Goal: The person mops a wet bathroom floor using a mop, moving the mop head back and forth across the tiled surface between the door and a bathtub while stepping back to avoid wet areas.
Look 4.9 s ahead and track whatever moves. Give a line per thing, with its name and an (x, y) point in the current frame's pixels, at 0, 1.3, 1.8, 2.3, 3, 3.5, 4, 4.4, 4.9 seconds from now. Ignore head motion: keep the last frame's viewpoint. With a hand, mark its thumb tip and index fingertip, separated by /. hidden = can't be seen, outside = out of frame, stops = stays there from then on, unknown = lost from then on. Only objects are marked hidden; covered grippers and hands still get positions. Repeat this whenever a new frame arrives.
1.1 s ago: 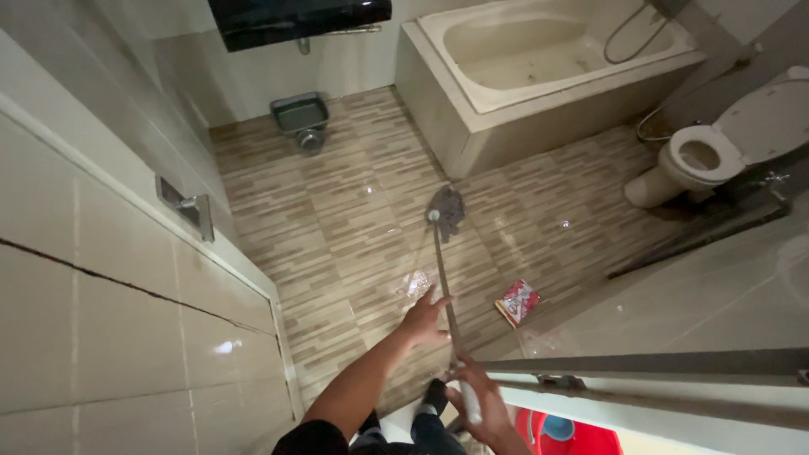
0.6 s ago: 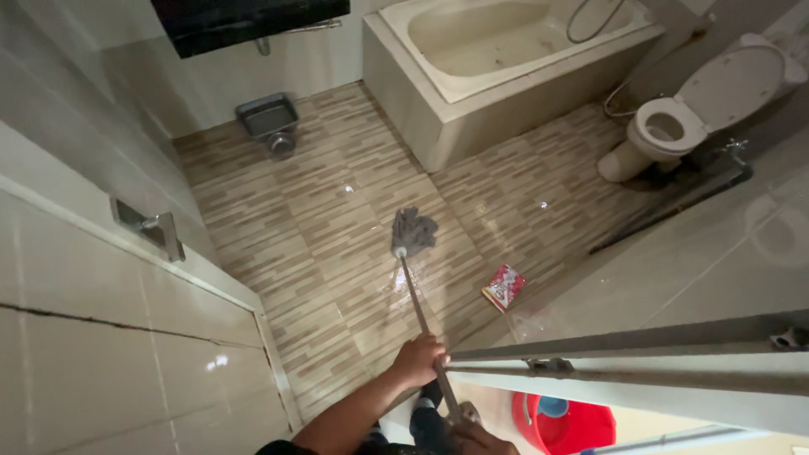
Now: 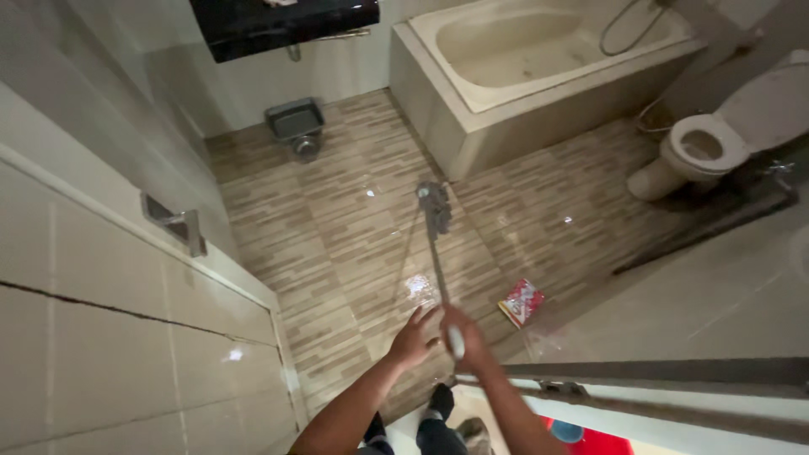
grey string mop with long handle: (437, 263) (433, 305) (453, 243) (458, 263) (456, 305) (431, 238) (432, 239) (451, 310) (443, 299)
left hand: (437, 343)/(433, 306) (447, 349)/(449, 349) (454, 320)/(452, 278) (464, 321)/(459, 284) (473, 344)/(476, 340) (435, 327)/(424, 292) (435, 309)/(421, 275) (477, 355)/(472, 335) (467, 336)/(471, 330)
right hand: (444, 336)/(442, 323) (445, 408)/(452, 420) (453, 309)/(458, 296) (469, 356)/(473, 339) (523, 418)/(519, 411) (454, 292)/(452, 287) (448, 294)/(448, 286) (527, 439)/(527, 423) (524, 400)/(518, 398)

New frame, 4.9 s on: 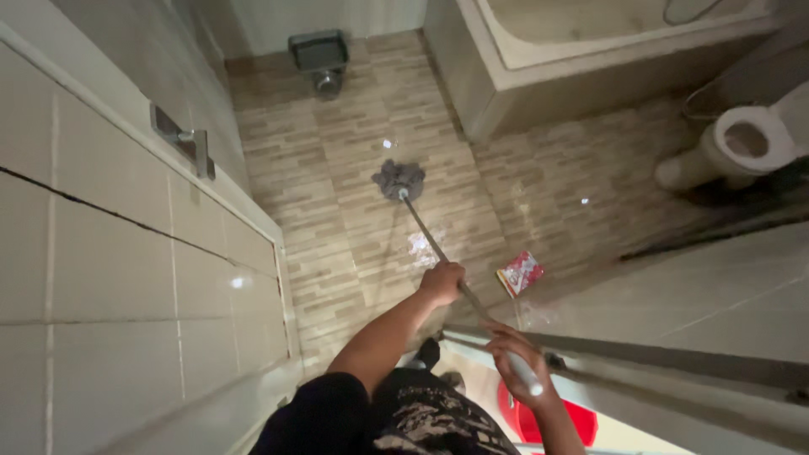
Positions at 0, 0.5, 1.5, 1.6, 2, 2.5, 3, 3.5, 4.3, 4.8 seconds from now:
grey string mop with long handle: (437, 250) (433, 184) (440, 256) (439, 263) (444, 250) (425, 188) (413, 220) (420, 293) (415, 212) (405, 198)
left hand: (456, 289)/(460, 285) (461, 238)/(460, 211) (476, 306)/(470, 291) (477, 310)/(471, 302) (469, 291)/(474, 285) (427, 262)/(420, 232) (426, 273)/(418, 235) (475, 347)/(473, 341) (429, 261)/(418, 224) (404, 262)/(382, 225)
right hand: (495, 352)/(490, 349) (459, 245)/(457, 238) (511, 378)/(511, 361) (514, 389)/(518, 382) (534, 357)/(525, 360) (464, 249)/(462, 244) (455, 297)/(454, 298) outside (450, 272)/(451, 269) (430, 260)/(431, 254)

